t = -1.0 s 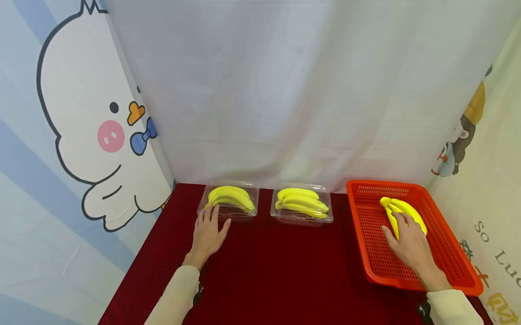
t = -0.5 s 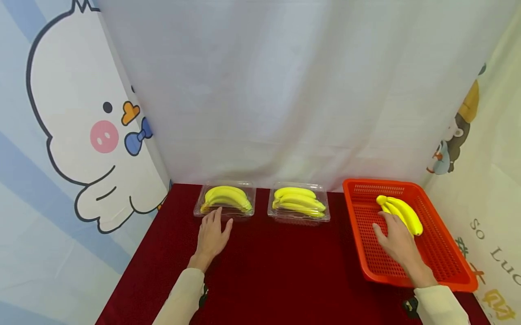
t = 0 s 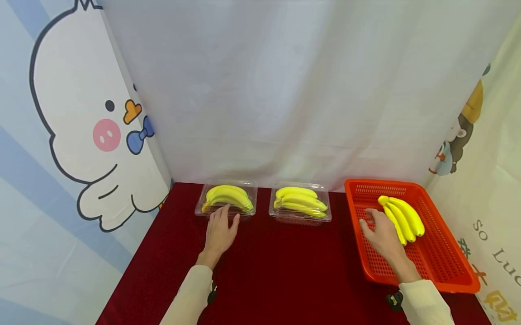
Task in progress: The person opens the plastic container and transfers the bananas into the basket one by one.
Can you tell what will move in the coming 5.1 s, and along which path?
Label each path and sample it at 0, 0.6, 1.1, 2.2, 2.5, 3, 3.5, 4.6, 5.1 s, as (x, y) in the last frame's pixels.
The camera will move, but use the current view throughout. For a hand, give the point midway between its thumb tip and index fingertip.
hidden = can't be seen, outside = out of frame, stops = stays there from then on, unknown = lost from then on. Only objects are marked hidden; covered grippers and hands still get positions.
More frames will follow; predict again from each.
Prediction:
left hand: (233, 207) (243, 206) (250, 205) (260, 203) (261, 203) (264, 204) (265, 205) (268, 207) (267, 209)
right hand: (353, 213) (338, 210) (331, 211) (323, 209) stops

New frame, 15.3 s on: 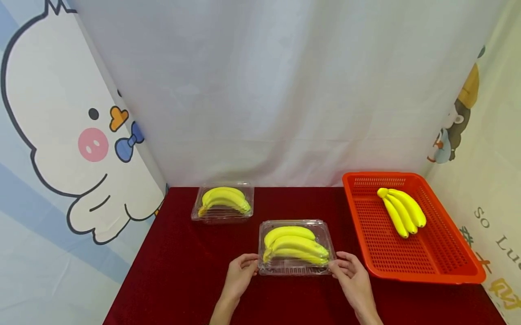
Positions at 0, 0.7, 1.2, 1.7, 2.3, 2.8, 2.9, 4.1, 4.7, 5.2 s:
clear plastic clamshell container: (296, 247) (295, 246) (296, 246) (296, 243) (296, 240) (296, 237) stops
right hand: (326, 251) (323, 241) (325, 230) (325, 218) (324, 205) (319, 200) (320, 201) (321, 195) (318, 204) (318, 211)

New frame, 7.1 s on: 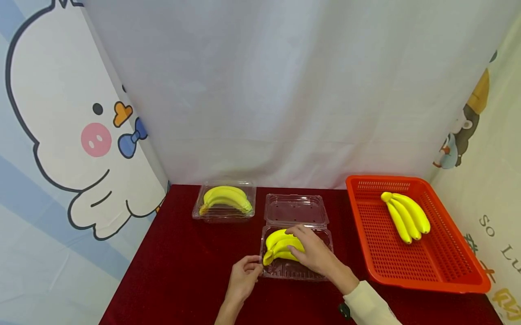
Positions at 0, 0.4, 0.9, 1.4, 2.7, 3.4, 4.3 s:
right hand: (282, 236) (273, 246) (266, 252) (263, 253) (262, 255) (268, 243) (281, 229)

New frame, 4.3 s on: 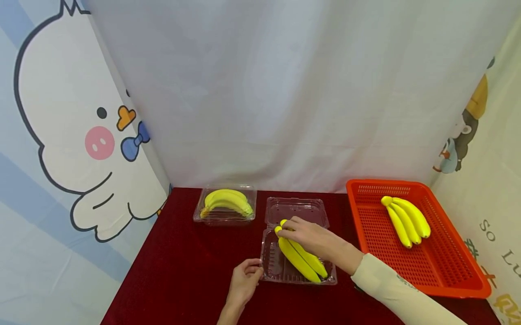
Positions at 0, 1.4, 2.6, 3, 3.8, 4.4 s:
bunch of three yellow bananas: (300, 252) (299, 239) (323, 232) (336, 225) (367, 210) (385, 208)
right hand: (281, 232) (308, 217) (343, 211) (359, 207) (393, 196) (406, 193)

